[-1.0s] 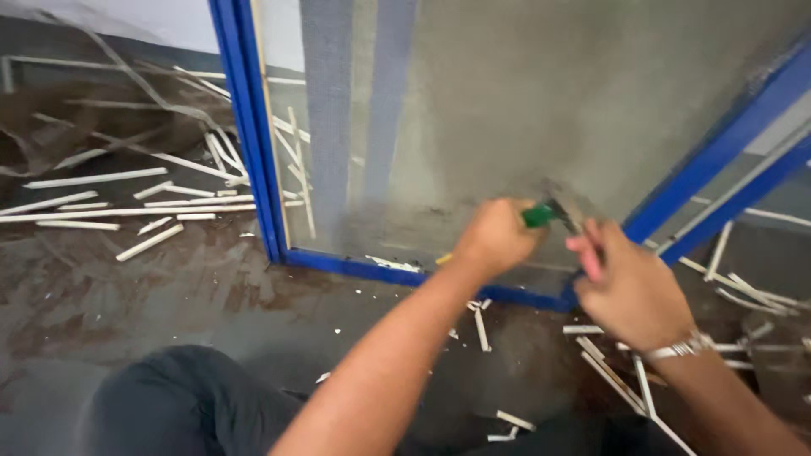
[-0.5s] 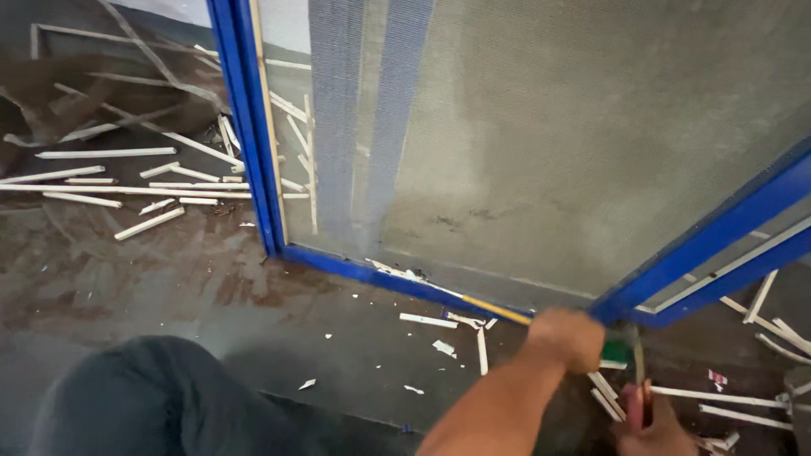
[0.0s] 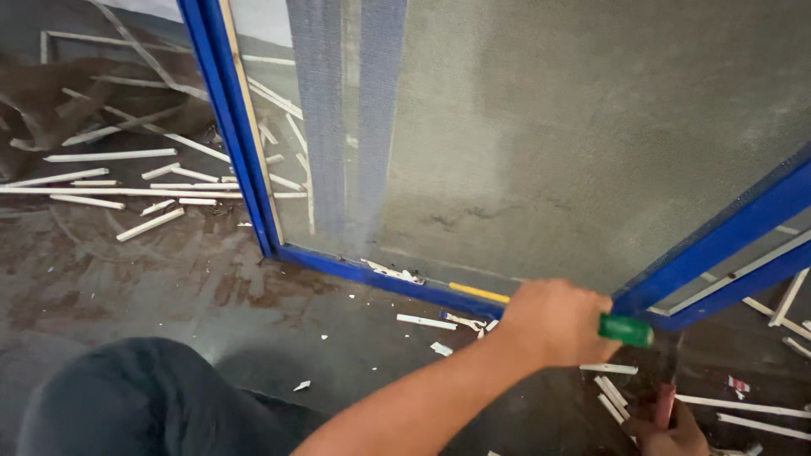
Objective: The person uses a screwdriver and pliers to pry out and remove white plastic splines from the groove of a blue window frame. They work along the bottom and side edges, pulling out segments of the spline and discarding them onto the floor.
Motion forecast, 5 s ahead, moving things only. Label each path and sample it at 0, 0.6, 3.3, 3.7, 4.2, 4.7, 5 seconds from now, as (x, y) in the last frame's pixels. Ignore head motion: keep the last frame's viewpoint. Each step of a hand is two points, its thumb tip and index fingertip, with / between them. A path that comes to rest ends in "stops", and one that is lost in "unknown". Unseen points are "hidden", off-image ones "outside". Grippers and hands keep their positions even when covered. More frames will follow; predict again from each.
green-handled screwdriver with yellow shaft: (539, 308) (532, 281) (291, 183) (271, 211) (289, 216) (298, 221) (296, 235)
red-handled pliers: (667, 386) (704, 372) hidden (616, 363) (609, 365) (584, 379) (584, 379)
left hand: (618, 345)/(593, 332) (627, 292)/(593, 288) (269, 130)/(283, 137) (237, 167)/(237, 193) (253, 174)/(252, 199) (263, 189)/(274, 199) (251, 203)/(254, 233)
right hand: (626, 414)/(641, 385) (658, 397)/(676, 363) (585, 330)/(599, 325) (588, 360)/(599, 350) (588, 367)/(599, 354) (607, 327)/(637, 334) (613, 292)/(639, 301)

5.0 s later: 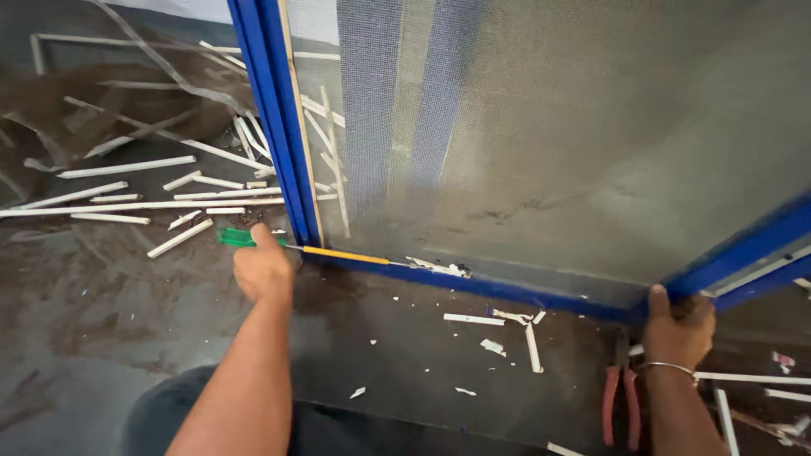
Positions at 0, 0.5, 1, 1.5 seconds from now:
green-handled screwdriver with yellow shaft: (308, 250) (321, 254) (327, 244) (332, 260)
left hand: (256, 220)/(263, 251) (270, 222)/(276, 251) (282, 212)/(298, 241) (282, 232)/(295, 257)

